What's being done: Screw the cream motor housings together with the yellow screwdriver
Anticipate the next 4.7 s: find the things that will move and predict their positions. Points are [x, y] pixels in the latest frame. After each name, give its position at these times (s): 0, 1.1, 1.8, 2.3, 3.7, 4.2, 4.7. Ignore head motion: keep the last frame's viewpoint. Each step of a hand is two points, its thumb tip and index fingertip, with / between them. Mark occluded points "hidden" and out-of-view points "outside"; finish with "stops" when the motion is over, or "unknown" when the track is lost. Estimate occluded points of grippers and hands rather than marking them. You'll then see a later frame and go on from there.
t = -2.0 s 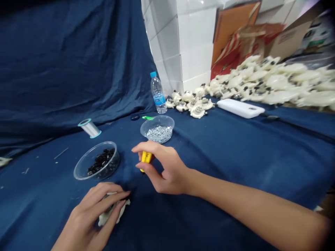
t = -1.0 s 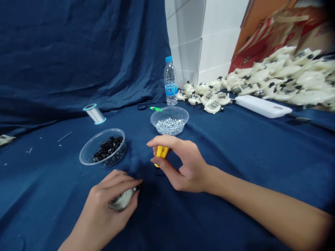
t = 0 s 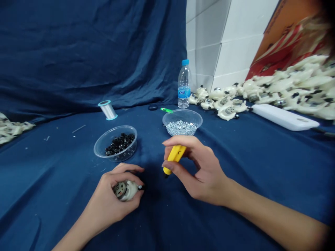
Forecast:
yellow screwdriver: [173, 160] [143, 166] [121, 167] [141, 175] [153, 169] [146, 175] [150, 176]
cream motor housing: [126, 190] [132, 194] [136, 194] [143, 196] [147, 195] [145, 193] [142, 194]
left hand: [139, 189]/[143, 188] [140, 191]/[144, 188] [142, 191]/[146, 188] [140, 189]/[145, 195] [152, 197]/[147, 181] [157, 197]/[143, 175] [162, 203]/[140, 180]
right hand: [168, 162]/[163, 146] [153, 161]/[141, 148] [127, 170]/[113, 165] [144, 174]/[154, 178] [151, 171]/[165, 168] [157, 171]/[157, 171] [156, 183]/[155, 177]

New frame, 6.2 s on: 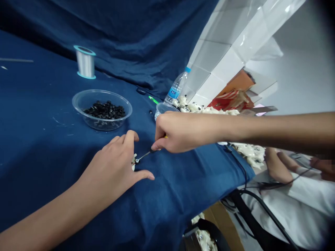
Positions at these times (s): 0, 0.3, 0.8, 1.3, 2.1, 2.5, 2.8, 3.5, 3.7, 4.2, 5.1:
yellow screwdriver: [159, 145] [159, 142] [157, 146] [153, 150] [152, 148] [157, 142] [160, 146] [157, 146] [156, 143] [156, 146] [156, 148]
cream motor housing: [134, 163] [134, 163] [135, 164] [134, 163] [135, 162] [136, 163] [134, 164] [136, 163] [135, 163] [137, 163] [127, 168]
left hand: [149, 174]/[137, 143] [151, 174]/[138, 143] [150, 174]/[139, 142] [149, 171]/[139, 138] [147, 169]/[139, 140] [146, 170]/[141, 140] [144, 169]/[140, 143] [143, 169]/[140, 139] [142, 169]/[140, 143] [142, 168]/[141, 139] [131, 175]/[138, 143]
right hand: [154, 148]/[162, 151] [162, 145]/[158, 149] [156, 144]/[163, 148] [166, 145]/[162, 146] [160, 145]/[154, 147] [156, 144]/[156, 149] [165, 152]/[153, 146] [159, 149]/[157, 156] [154, 149]/[157, 149] [158, 149]/[159, 151] [164, 145]/[154, 150]

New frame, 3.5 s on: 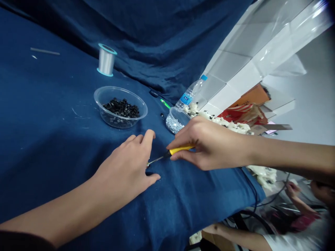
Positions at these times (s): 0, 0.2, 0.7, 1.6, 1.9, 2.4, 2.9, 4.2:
cream motor housing: [147, 166] [146, 166] [149, 166] [140, 171] stops
left hand: [154, 174]/[154, 141] [153, 174]/[153, 145] [152, 172]/[154, 141] [143, 179]/[153, 145] [141, 183]/[153, 155] [141, 179]/[155, 153] [142, 181]/[154, 150] [140, 179]/[157, 145]
right hand: [176, 155]/[173, 162] [171, 155]/[174, 155] [176, 155]/[176, 158] [183, 152]/[171, 156] [180, 153]/[173, 157] [171, 149]/[175, 153] [183, 155]/[174, 155] [170, 153]/[169, 159]

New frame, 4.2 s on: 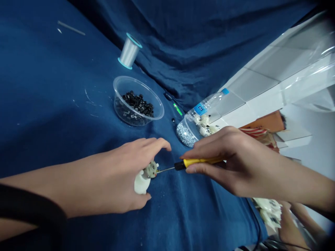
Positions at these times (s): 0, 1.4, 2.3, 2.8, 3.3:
yellow screwdriver: [189, 163] [188, 163] [192, 160] [173, 146] [182, 147]
cream motor housing: [145, 178] [145, 178] [142, 174] [151, 151] [166, 169]
left hand: [144, 190]/[171, 154] [146, 189]/[170, 150] [148, 185]/[163, 144] [177, 166]/[165, 124] [176, 171]/[161, 140]
right hand: [188, 170]/[185, 176] [185, 168]/[190, 177] [190, 163]/[194, 166] [174, 153]/[168, 141] [184, 174]/[173, 164]

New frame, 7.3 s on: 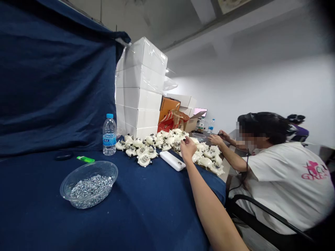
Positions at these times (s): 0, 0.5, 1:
cream motor housing: hidden [139, 166] outside
right hand: [180, 138]/[183, 137] [133, 152]/[132, 154] unknown

